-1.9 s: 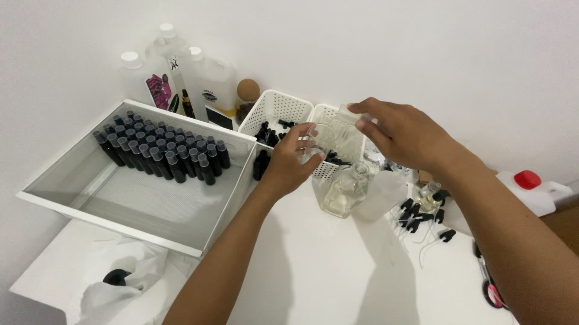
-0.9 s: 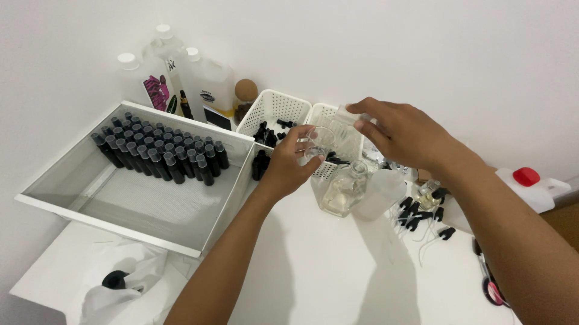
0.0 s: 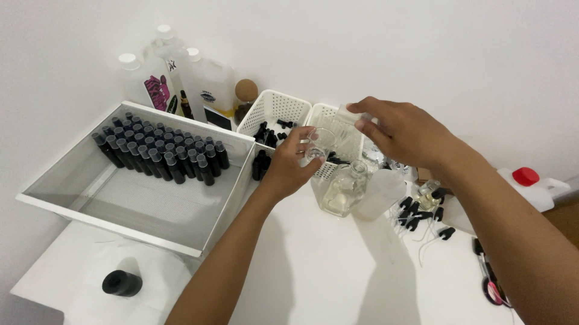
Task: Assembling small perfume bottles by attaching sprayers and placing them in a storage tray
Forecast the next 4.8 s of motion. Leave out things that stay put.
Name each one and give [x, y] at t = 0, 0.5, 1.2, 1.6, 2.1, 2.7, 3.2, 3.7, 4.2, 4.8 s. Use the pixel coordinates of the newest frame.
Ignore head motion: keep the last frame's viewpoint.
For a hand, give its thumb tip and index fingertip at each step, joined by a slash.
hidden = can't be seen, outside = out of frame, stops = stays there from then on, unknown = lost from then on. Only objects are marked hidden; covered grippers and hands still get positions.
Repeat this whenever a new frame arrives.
small glass beaker: [314, 146] [315, 148] [316, 148] [316, 149] [311, 154] [277, 141] [268, 154] [302, 148] [337, 148] [334, 154]
clear plastic graduated cylinder: [356, 117] [356, 117] [354, 118] [348, 132] [335, 155] [333, 174] [321, 174] stops
left hand: [321, 161]/[314, 130] [321, 162]/[315, 130] [322, 162]/[317, 131] [322, 163]/[318, 132] [315, 170]/[318, 138] [282, 156]/[269, 123] [274, 170]/[261, 135] [309, 165]/[296, 128] [273, 175]/[278, 158] [268, 183]/[271, 174]
right hand: [359, 125]/[353, 115] [359, 124]/[353, 114] [356, 123]/[350, 114] [353, 136]/[346, 129] [352, 152]/[335, 145] [325, 159]/[334, 138] [322, 170]/[331, 153] [301, 168]/[311, 139] [328, 161]/[341, 133] [327, 168]/[337, 139]

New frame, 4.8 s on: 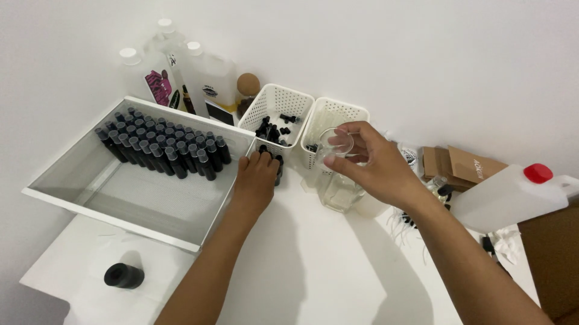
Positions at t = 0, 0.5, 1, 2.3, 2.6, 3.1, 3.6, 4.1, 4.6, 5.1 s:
small glass beaker: [334, 148] [337, 144] [367, 124] [366, 97] [364, 99] [361, 97] [357, 95] [351, 94] [348, 93] [346, 94]
small black perfume bottle: hidden [282, 182] [290, 161] [332, 124] [333, 125] [333, 125] [331, 124] [328, 123] stops
left hand: [270, 177]/[273, 169] [284, 184]/[287, 178] [290, 143]/[292, 145] [336, 131]/[335, 111] [339, 132]/[337, 111] [337, 131]/[336, 113] [335, 132]/[334, 113] [331, 131]/[329, 113] stops
right hand: [326, 163]/[338, 133] [330, 161]/[340, 130] [362, 135]/[371, 105] [363, 112]/[370, 78] [361, 112]/[363, 79] [362, 111]/[361, 76] [359, 110]/[357, 76] [353, 109]/[349, 73] stops

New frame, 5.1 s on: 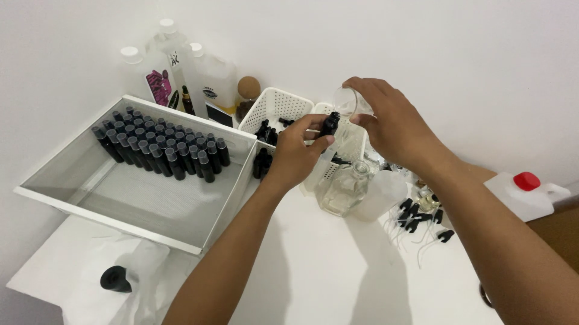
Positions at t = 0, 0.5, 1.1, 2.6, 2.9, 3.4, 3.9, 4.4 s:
small glass beaker: [349, 102] [346, 104] [345, 104] [343, 101] [340, 101] [337, 101] [335, 103] [348, 225]
small black perfume bottle: [327, 129] [325, 130] [324, 129] [323, 128] [321, 127] [320, 127] [318, 128] [309, 125]
left hand: [330, 138]/[329, 120] [327, 139]/[327, 121] [327, 138]/[325, 119] [326, 137]/[324, 119] [323, 136]/[323, 118] [323, 136]/[322, 118] [319, 135]/[319, 117] [312, 131]/[309, 115]
right hand: [352, 117]/[348, 83] [351, 118]/[344, 84] [351, 118]/[344, 84] [351, 115]/[339, 84] [350, 116]/[336, 84] [348, 115]/[333, 85] [347, 116]/[324, 91] [336, 242]/[341, 209]

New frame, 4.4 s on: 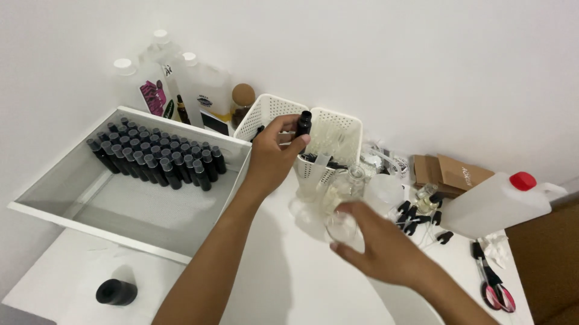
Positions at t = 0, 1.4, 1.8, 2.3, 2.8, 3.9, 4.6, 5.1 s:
small glass beaker: [345, 230] [345, 262] stops
small black perfume bottle: [302, 131] [305, 127] [309, 132] [306, 135] [299, 134] [316, 136] [318, 126] [321, 124]
black sprayer with dip tube: hidden [481, 220] [424, 141] [398, 121] [393, 126] [341, 121] [330, 106] [331, 99]
left hand: [305, 137]/[303, 121] [310, 134]/[306, 117] [312, 140]/[310, 121] [311, 143]/[309, 123] [304, 142]/[303, 122] [333, 134]/[328, 121] [312, 114]/[329, 120] [318, 114]/[334, 121]
right hand: [333, 247]/[337, 214] [472, 226]/[481, 215] [411, 138]/[421, 128] [382, 120]/[391, 111] [377, 128]/[384, 116] [322, 109]/[344, 139] [324, 114]/[323, 104] [329, 105]/[321, 107]

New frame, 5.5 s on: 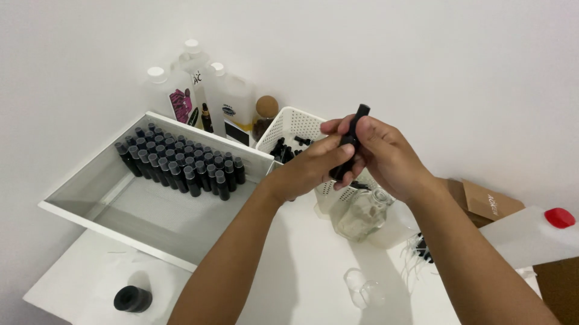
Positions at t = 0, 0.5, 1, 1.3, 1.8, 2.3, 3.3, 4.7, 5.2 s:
small black perfume bottle: [344, 161] [345, 132] [414, 157] [436, 177] [432, 181] [432, 186] [370, 177] [267, 170] [201, 191]
black sprayer with dip tube: [360, 116] [360, 101] [425, 118] [447, 137] [440, 144] [437, 146] [363, 144] [259, 151] [194, 182]
small clear plastic cap: hidden hidden hidden hidden hidden hidden [322, 111] [257, 145] [191, 179]
left hand: [353, 147]/[366, 155] [353, 133]/[347, 120] [307, 142]/[309, 141] [297, 154]/[304, 151] [302, 157]/[305, 157] [300, 154]/[301, 155] [325, 119]/[321, 107] [265, 153]/[271, 136] [192, 187]/[202, 181]
right hand: [363, 117]/[340, 131] [349, 103]/[337, 110] [435, 123]/[415, 122] [449, 152]/[434, 143] [442, 156]/[424, 149] [440, 157]/[421, 151] [364, 155]/[355, 143] [326, 144]/[291, 144] [386, 223]/[369, 217]

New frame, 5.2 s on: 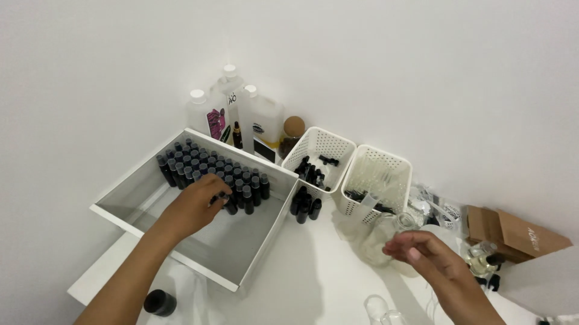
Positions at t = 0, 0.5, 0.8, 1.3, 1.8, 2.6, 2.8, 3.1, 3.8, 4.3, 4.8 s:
large clear glass bottle: [385, 239] [385, 239] [385, 239] [385, 239] [385, 240] [382, 249] [404, 249] [411, 245] [405, 246] [413, 243] [420, 237]
left hand: [222, 201]/[231, 195] [218, 198]/[229, 187] [223, 195]/[227, 191] [335, 228]/[334, 208] [349, 238]/[341, 230] [338, 247]/[336, 233] stops
right hand: [412, 249]/[395, 242] [448, 271]/[433, 264] [455, 277]/[438, 270] [422, 256]/[427, 239] [379, 252]/[414, 217] [368, 255]/[401, 216] [386, 250]/[417, 200] [390, 241]/[420, 201] [389, 249]/[382, 207] [393, 246]/[383, 206] [392, 242]/[381, 203]

